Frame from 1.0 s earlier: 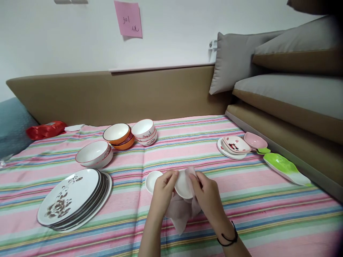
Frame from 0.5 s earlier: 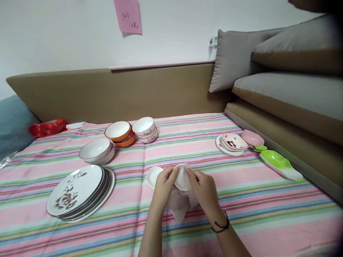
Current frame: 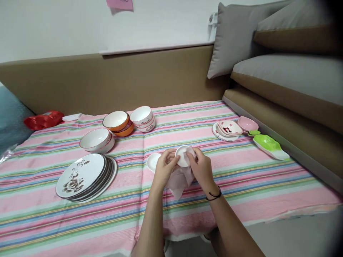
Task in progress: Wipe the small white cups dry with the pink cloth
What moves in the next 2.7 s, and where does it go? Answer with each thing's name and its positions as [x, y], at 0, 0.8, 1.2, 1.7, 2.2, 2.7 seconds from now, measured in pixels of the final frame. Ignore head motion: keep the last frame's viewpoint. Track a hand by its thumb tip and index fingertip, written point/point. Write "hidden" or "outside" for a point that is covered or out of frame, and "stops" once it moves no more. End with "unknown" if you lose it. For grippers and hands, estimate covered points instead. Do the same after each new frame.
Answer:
small white cup: [184, 156] [178, 153] [211, 147] [221, 134] [229, 126] hidden
pink cloth: [181, 178] [186, 176] [191, 170] [185, 170] stops
left hand: [180, 155]/[179, 151] [179, 158]/[175, 148] [194, 171]/[195, 162] [188, 171]/[193, 167] [187, 171]/[193, 170] [187, 170]/[193, 170]
right hand: [189, 152]/[192, 160] [203, 153]/[197, 156] [216, 150]/[214, 157] unknown

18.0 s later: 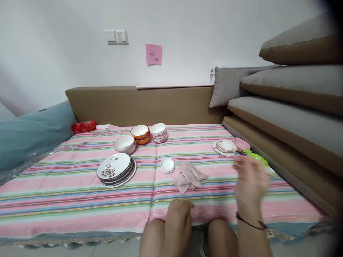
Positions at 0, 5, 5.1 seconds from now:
small white cup: [167, 164] [182, 153] [184, 155]
left hand: [184, 212]/[194, 206] [179, 156]/[179, 156] [180, 155]/[182, 157]
right hand: [238, 161]/[236, 155] [190, 157]/[191, 164] [189, 158]/[191, 163]

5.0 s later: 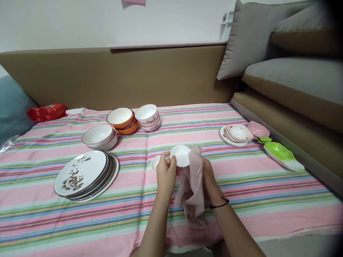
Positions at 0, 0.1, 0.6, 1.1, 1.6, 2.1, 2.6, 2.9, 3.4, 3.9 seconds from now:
small white cup: [181, 156] [182, 158] [182, 158] [184, 159] [185, 161] [183, 162] [185, 162] [188, 158] [181, 161] [175, 160]
left hand: [175, 156]/[175, 156] [177, 155]/[180, 157] [176, 155]/[178, 165] [176, 155]/[179, 163] [182, 159]/[182, 171] [175, 154]/[178, 159] [176, 156]/[181, 156] [181, 156]/[182, 155] [179, 157]/[183, 155] [171, 153]/[174, 152]
right hand: [191, 158]/[193, 166] [189, 158]/[192, 165] [189, 157]/[188, 156] [194, 155]/[191, 151] [192, 156]/[194, 152] [192, 157]/[187, 155] [194, 158]/[190, 155] [197, 156]/[197, 155] [191, 157]/[185, 153] [188, 156]/[185, 159]

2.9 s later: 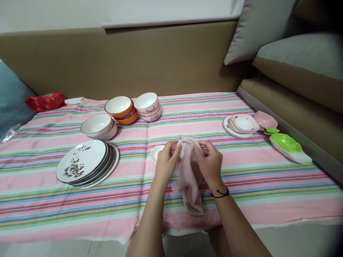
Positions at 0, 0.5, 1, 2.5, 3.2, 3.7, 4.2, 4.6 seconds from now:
small white cup: [187, 148] [179, 152] [174, 150] [182, 151] [176, 150] [182, 152] [183, 152] [180, 153]
left hand: [180, 146]/[181, 145] [177, 147]/[182, 145] [170, 143]/[173, 142] [180, 147]/[182, 144] [172, 144]/[176, 143] [180, 147]/[184, 143] [179, 147]/[182, 144] [175, 146]/[179, 145]
right hand: [197, 147]/[196, 145] [190, 147]/[184, 143] [187, 147]/[184, 149] [189, 148]/[187, 144] [188, 148]/[185, 143] [187, 147]/[185, 142] [187, 148]/[185, 146] [185, 149]/[183, 147]

